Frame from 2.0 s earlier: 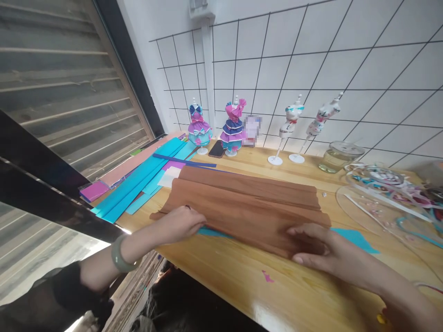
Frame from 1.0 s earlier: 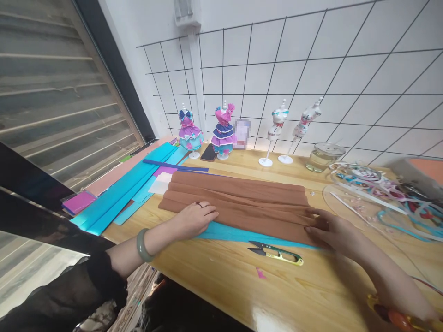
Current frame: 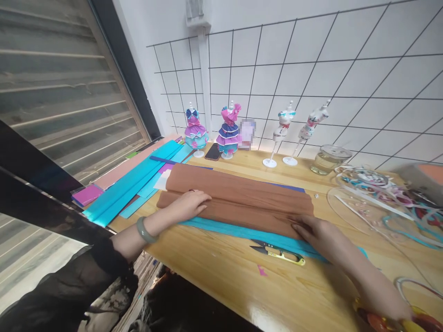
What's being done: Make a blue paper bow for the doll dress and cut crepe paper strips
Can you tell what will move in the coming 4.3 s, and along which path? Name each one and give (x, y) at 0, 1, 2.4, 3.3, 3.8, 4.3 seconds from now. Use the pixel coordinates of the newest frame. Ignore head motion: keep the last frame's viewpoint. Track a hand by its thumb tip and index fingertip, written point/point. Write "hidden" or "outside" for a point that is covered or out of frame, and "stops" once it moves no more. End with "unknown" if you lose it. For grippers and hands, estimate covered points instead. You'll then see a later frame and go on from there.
brown crepe paper sheet: (237, 201) (235, 197) (232, 215) (231, 212) (229, 211) (237, 205)
left hand: (209, 206)/(213, 203) (211, 205)/(211, 207) (197, 230)/(203, 223) (192, 224)/(200, 219) (184, 210)/(193, 211) (181, 194)/(190, 197)
right hand: (295, 225)/(291, 226) (290, 223)/(283, 216) (267, 248)/(262, 232) (282, 235)/(277, 231) (285, 235)/(282, 228) (306, 224)/(294, 217)

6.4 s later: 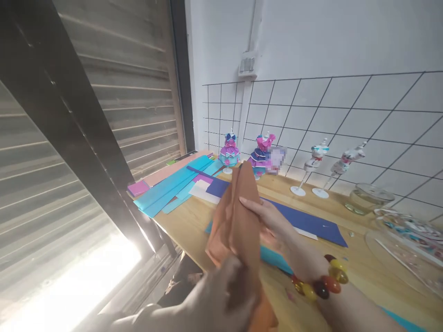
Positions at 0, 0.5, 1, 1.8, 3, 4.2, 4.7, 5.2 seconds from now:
brown crepe paper sheet: (239, 231) (271, 230) (261, 258) (259, 261) (266, 231) (259, 218) (262, 217) (263, 215)
left hand: (252, 298)/(248, 267) (298, 319)/(310, 285) (263, 253)/(275, 248) (242, 202)/(247, 205) (244, 203)/(251, 197) (262, 242)/(255, 237) (263, 221)/(257, 225) (263, 216)/(261, 220)
right hand: (244, 198)/(236, 200) (259, 202)/(248, 193) unknown

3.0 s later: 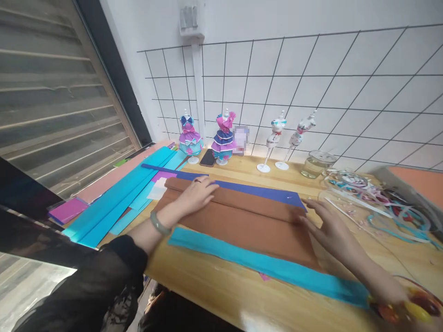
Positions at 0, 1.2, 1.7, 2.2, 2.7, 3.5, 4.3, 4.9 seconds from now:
brown crepe paper sheet: (239, 221) (230, 209) (234, 207) (234, 204) (234, 205) (233, 204) (232, 205) (235, 207)
left hand: (212, 197)/(219, 189) (236, 236)/(228, 232) (234, 213)/(229, 218) (234, 206)/(233, 209) (235, 207)/(232, 209) (235, 207)/(227, 210) (235, 212)/(227, 209) (235, 214)/(228, 209)
right hand: (300, 219)/(299, 203) (298, 242)/(297, 253) (298, 231)/(295, 233) (297, 221)/(296, 227) (297, 224)/(294, 228) (296, 226)/(298, 229) (317, 219)/(323, 218) (262, 257)/(259, 223)

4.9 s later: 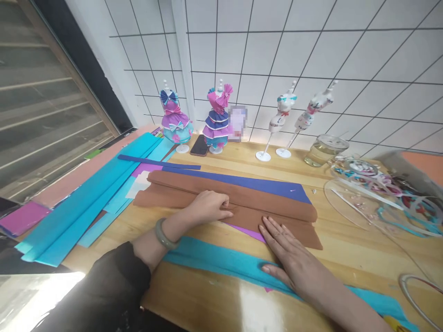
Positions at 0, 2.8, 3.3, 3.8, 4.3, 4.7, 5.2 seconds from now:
left hand: (232, 214)/(224, 209) (195, 198)/(202, 179) (227, 257)/(236, 222) (203, 244)/(209, 208) (164, 214)/(163, 193) (197, 218)/(194, 206) (241, 211)/(240, 198)

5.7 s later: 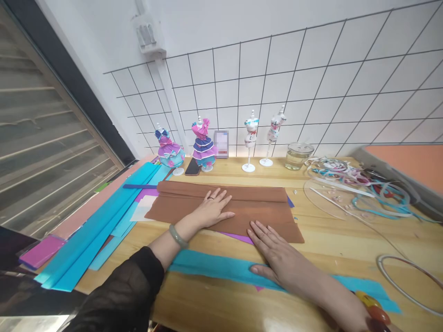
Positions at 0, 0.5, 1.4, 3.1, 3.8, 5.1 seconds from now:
yellow and black thread snips: hidden hidden (288, 266) hidden (288, 266) (306, 204)
left hand: (235, 216)/(234, 197) (249, 234)/(253, 216) (248, 235)/(253, 217) unknown
right hand: (254, 270)/(247, 232) (255, 269)/(248, 231) (306, 281)/(290, 241) (270, 269)/(263, 233) (281, 253)/(277, 254) (316, 210)/(310, 208)

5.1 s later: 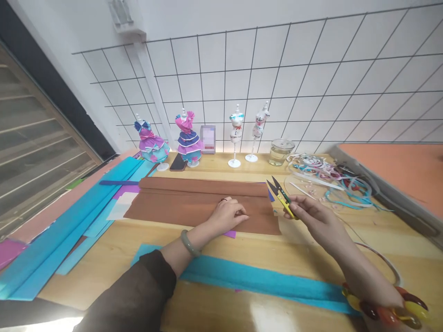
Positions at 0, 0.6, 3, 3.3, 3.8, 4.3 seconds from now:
turquoise crepe paper strip: (246, 279) (246, 279) (270, 192) stops
yellow and black thread snips: (282, 198) (290, 231) (288, 195) (277, 192) (302, 217) (298, 231)
right hand: (291, 204)/(286, 201) (289, 230)/(279, 231) (283, 196)/(284, 194) (273, 193)/(274, 191) (299, 223)/(302, 219) (299, 234)/(303, 233)

